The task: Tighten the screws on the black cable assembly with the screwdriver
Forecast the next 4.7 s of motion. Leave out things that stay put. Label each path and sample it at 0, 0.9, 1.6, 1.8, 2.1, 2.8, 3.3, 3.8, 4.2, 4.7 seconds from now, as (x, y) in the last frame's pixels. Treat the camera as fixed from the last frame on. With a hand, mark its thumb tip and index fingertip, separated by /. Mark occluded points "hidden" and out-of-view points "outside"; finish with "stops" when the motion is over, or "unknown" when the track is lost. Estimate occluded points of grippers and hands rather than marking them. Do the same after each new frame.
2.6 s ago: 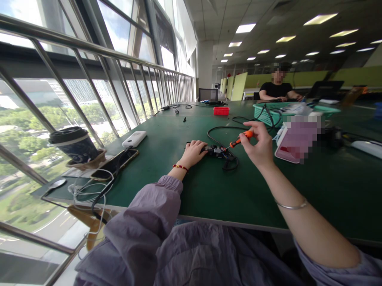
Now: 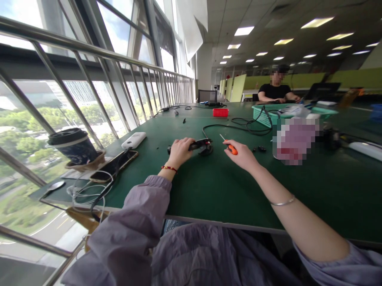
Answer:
orange-handled screwdriver: (230, 147) (236, 148) (235, 148) (235, 149) (235, 148) (238, 148) (230, 150) stops
black cable assembly: (196, 146) (216, 151) (216, 151) (216, 151) (216, 151) (217, 151) (212, 151) stops
left hand: (190, 149)/(194, 143) (164, 148)/(164, 142) (169, 151)/(175, 148) (170, 151)/(177, 146) (169, 152)/(179, 147) (187, 154)/(186, 155) (216, 162)/(217, 163) (214, 159)/(220, 156) (213, 152)/(217, 151) (214, 152)/(216, 152)
right hand: (226, 151)/(223, 145) (232, 152)/(230, 146) (233, 154)/(230, 146) (233, 154)/(230, 146) (233, 154)/(230, 147) (235, 156)/(233, 147) (226, 156)/(226, 147) (226, 156)/(223, 149) stops

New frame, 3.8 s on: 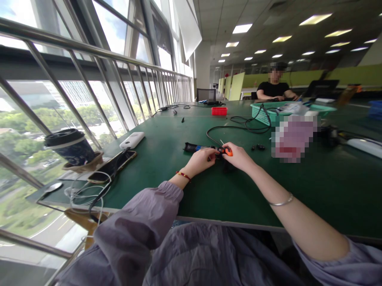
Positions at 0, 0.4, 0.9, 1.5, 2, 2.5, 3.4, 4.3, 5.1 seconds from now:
orange-handled screwdriver: (227, 150) (226, 150) (226, 150) (226, 151) (225, 148) (223, 148) (223, 147) (223, 148) (235, 137)
left hand: (212, 158)/(219, 155) (212, 150)/(215, 150) (212, 151)/(215, 151) (202, 154)/(214, 147) (211, 164)/(215, 164) (214, 158)/(219, 156) (215, 152)/(214, 153) (215, 154)/(216, 154) (212, 154)/(211, 144)
right hand: (224, 155)/(222, 148) (224, 155)/(221, 148) (224, 156)/(221, 149) (224, 156)/(220, 149) (226, 153)/(221, 147) (224, 154)/(219, 148) (224, 154)/(219, 148) (225, 155)/(219, 148) (230, 138)/(234, 132)

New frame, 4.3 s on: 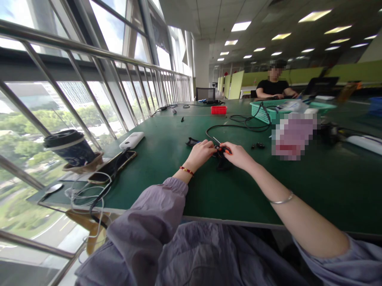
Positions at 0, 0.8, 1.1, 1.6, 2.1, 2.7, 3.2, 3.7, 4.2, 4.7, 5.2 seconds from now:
orange-handled screwdriver: (223, 147) (235, 136) (233, 138) (233, 139) (235, 138) (232, 138) stops
left hand: (214, 153)/(216, 153) (212, 153)/(210, 144) stops
right hand: (225, 154)/(219, 147) (230, 137)/(234, 131) (230, 135)/(236, 135) (229, 136)/(235, 136) (238, 133)/(238, 130) (231, 137)/(233, 131) stops

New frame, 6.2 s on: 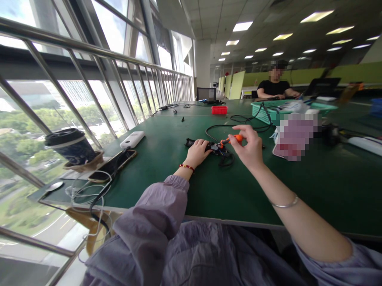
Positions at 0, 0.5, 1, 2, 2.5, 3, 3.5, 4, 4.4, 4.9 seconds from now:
right hand: (229, 137)/(233, 130) (230, 136)/(235, 126) (229, 137)/(236, 123) (229, 137)/(233, 126) (230, 138)/(232, 128) (229, 137)/(231, 132) (229, 138)/(230, 136) (228, 138)/(230, 136) (228, 139)/(230, 135) (229, 139)/(231, 130)

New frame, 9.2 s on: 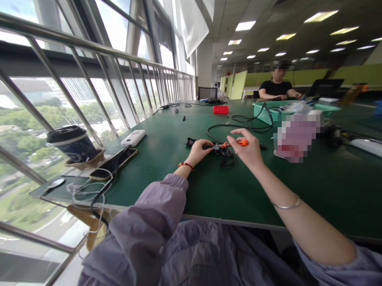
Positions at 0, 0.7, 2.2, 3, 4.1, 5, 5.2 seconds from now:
left hand: (212, 149)/(213, 147) (207, 148)/(213, 146) (212, 150)/(218, 153) (211, 150)/(219, 149) stops
right hand: (228, 138)/(231, 135) (235, 139)/(233, 144) (234, 137)/(234, 134) (232, 137)/(233, 138) (232, 139)/(237, 126) (233, 136)/(236, 133) (234, 136)/(234, 140)

